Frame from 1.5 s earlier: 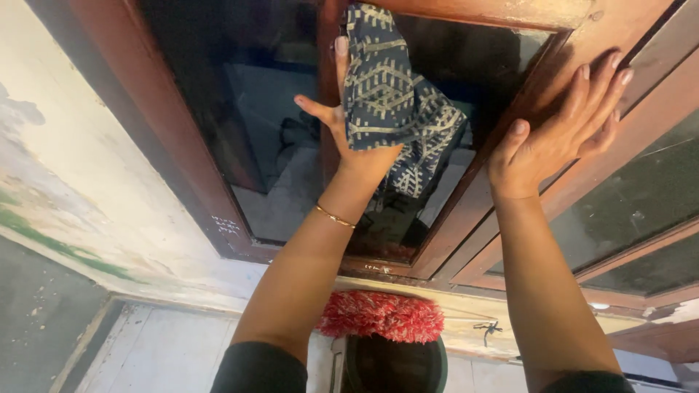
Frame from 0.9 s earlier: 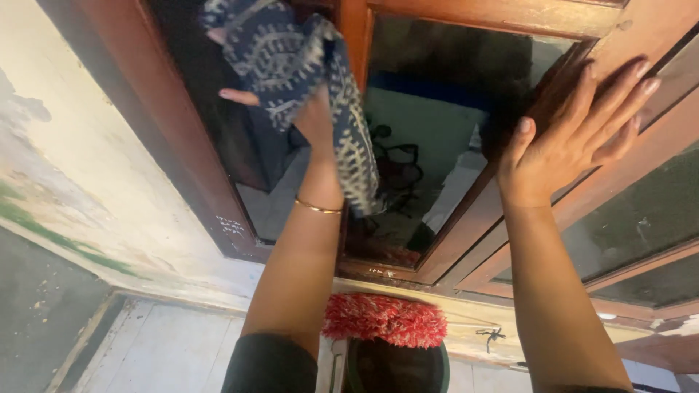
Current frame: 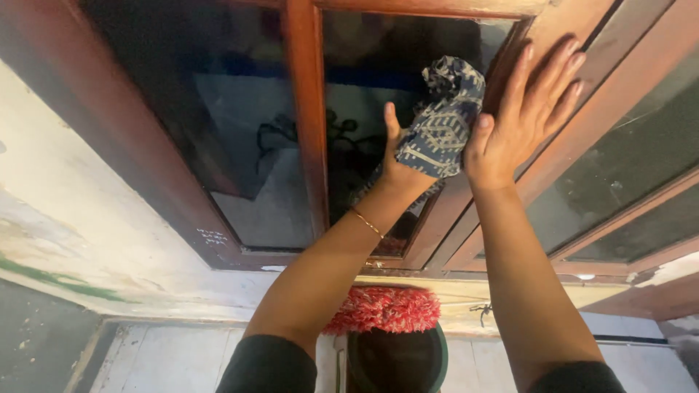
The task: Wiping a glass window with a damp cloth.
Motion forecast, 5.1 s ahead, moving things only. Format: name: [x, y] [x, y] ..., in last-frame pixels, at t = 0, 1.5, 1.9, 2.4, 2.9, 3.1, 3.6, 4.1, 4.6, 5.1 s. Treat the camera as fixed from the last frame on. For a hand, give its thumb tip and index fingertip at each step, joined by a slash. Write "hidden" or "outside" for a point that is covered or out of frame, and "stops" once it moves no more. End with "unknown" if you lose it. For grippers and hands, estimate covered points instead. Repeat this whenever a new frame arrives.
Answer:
blue patterned cloth: [442, 122] [458, 156] [508, 39] [492, 103] [448, 184] [455, 176] [482, 118] [527, 19] [492, 90] [455, 177]
left hand: [462, 146]/[462, 110] [444, 179]/[455, 164] [471, 92]/[492, 52] [469, 143]/[487, 107] [432, 208]/[446, 185] [434, 203]/[453, 178] [528, 37]/[532, 20] [511, 70]/[532, 29] [477, 132]/[496, 97] [443, 209]/[459, 185]
right hand: [488, 114]/[532, 52] [474, 185]/[472, 174] [498, 98]/[515, 47] [490, 128]/[510, 100] [450, 204]/[460, 186] [449, 200]/[467, 177] [534, 11]/outside [517, 69]/[565, 15] [483, 124]/[518, 89] [452, 198]/[470, 181]

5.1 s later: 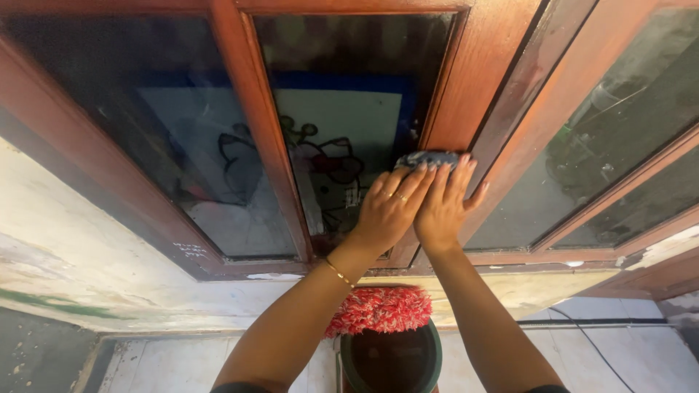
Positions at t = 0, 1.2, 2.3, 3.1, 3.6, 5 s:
blue patterned cloth: [430, 162] [339, 34] [319, 72] [175, 56] [223, 132] [286, 215]
left hand: [419, 195]/[431, 169] [322, 76]/[327, 39] [287, 108]/[289, 92] [211, 85]/[170, 40] [295, 128]/[209, 84] [332, 203]/[278, 194]
right hand: [432, 183]/[447, 165] [366, 78]/[369, 23] [332, 95]/[298, 60] [264, 59]/[234, 25] [340, 127]/[354, 85] [340, 115]/[366, 71]

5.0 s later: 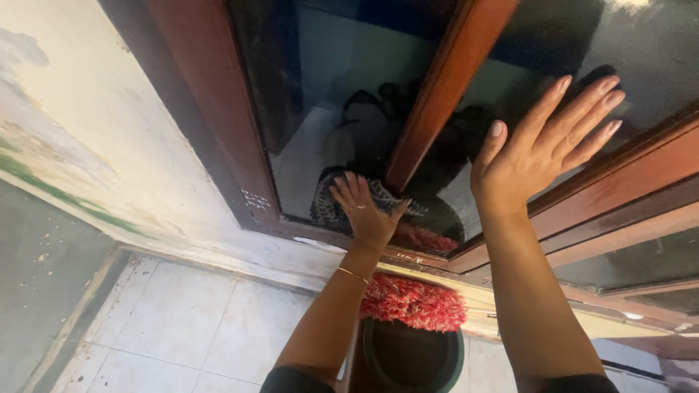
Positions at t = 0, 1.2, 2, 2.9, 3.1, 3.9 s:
blue patterned cloth: [358, 200] [365, 71] [274, 9] [373, 6] outside [274, 44]
left hand: [409, 199]/[360, 176] [468, 90]/outside outside [457, 34]/outside [409, 14]/outside [356, 38]/outside
right hand: [505, 121]/[567, 78] [496, 123]/[553, 82] [496, 127]/[553, 86] [495, 125]/[550, 84] [497, 125]/[553, 86] [494, 128]/[547, 88]

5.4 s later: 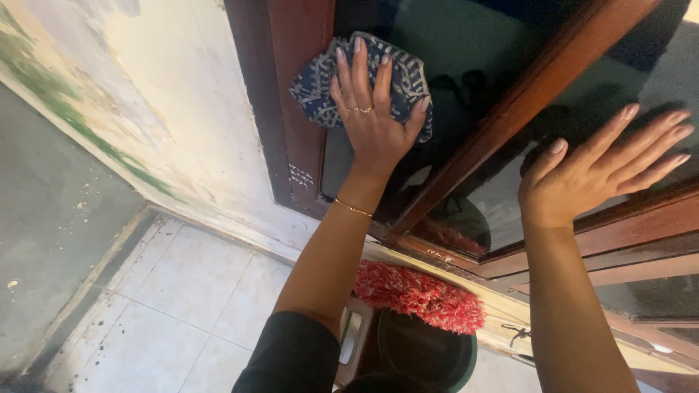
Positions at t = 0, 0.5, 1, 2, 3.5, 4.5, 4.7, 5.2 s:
blue patterned cloth: [363, 83] [361, 95] [359, 113] [530, 96] [385, 95] [393, 113] [371, 105] [382, 136]
left hand: [425, 97]/[384, 58] [419, 109]/[382, 73] [416, 121]/[378, 91] [575, 130]/[613, 92] [447, 117]/[423, 74] [438, 151]/[451, 115] [422, 138]/[422, 103] [424, 151]/[409, 118]
right hand: [567, 144]/[627, 110] [571, 143]/[636, 109] [571, 148]/[633, 112] [565, 149]/[619, 111] [543, 151]/[599, 114] [544, 152]/[601, 117] stops

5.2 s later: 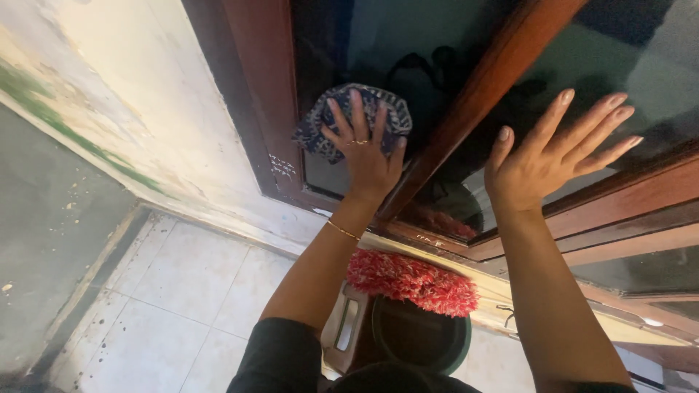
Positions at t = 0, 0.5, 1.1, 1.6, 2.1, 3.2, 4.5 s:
blue patterned cloth: [354, 120] [375, 141] [367, 159] [362, 170] [331, 130] [351, 132] [353, 172]
left hand: [398, 134]/[380, 100] [418, 165]/[418, 137] [408, 180]/[410, 157] [383, 190]/[402, 171] [382, 146]/[359, 111] [395, 138]/[365, 106] [377, 199]/[392, 172]

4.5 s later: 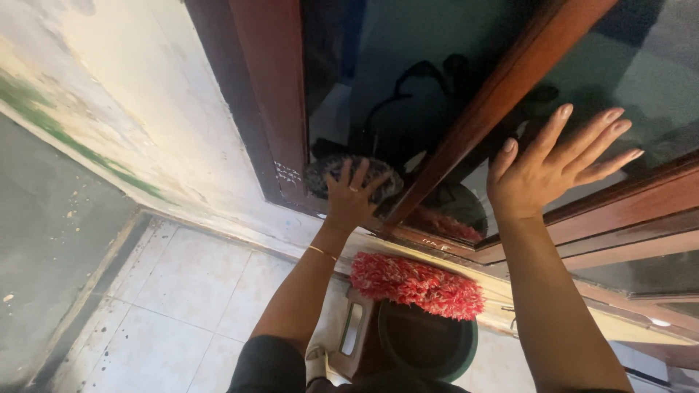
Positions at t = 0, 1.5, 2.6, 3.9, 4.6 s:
blue patterned cloth: [352, 177] [360, 19] [340, 160] outside outside
left hand: [376, 204]/[391, 177] [436, 34]/outside [391, 162]/[355, 140] outside outside
right hand: [520, 143]/[566, 106] [521, 139]/[568, 105] [517, 142]/[560, 105] [512, 137]/[553, 107] [512, 138]/[551, 109]

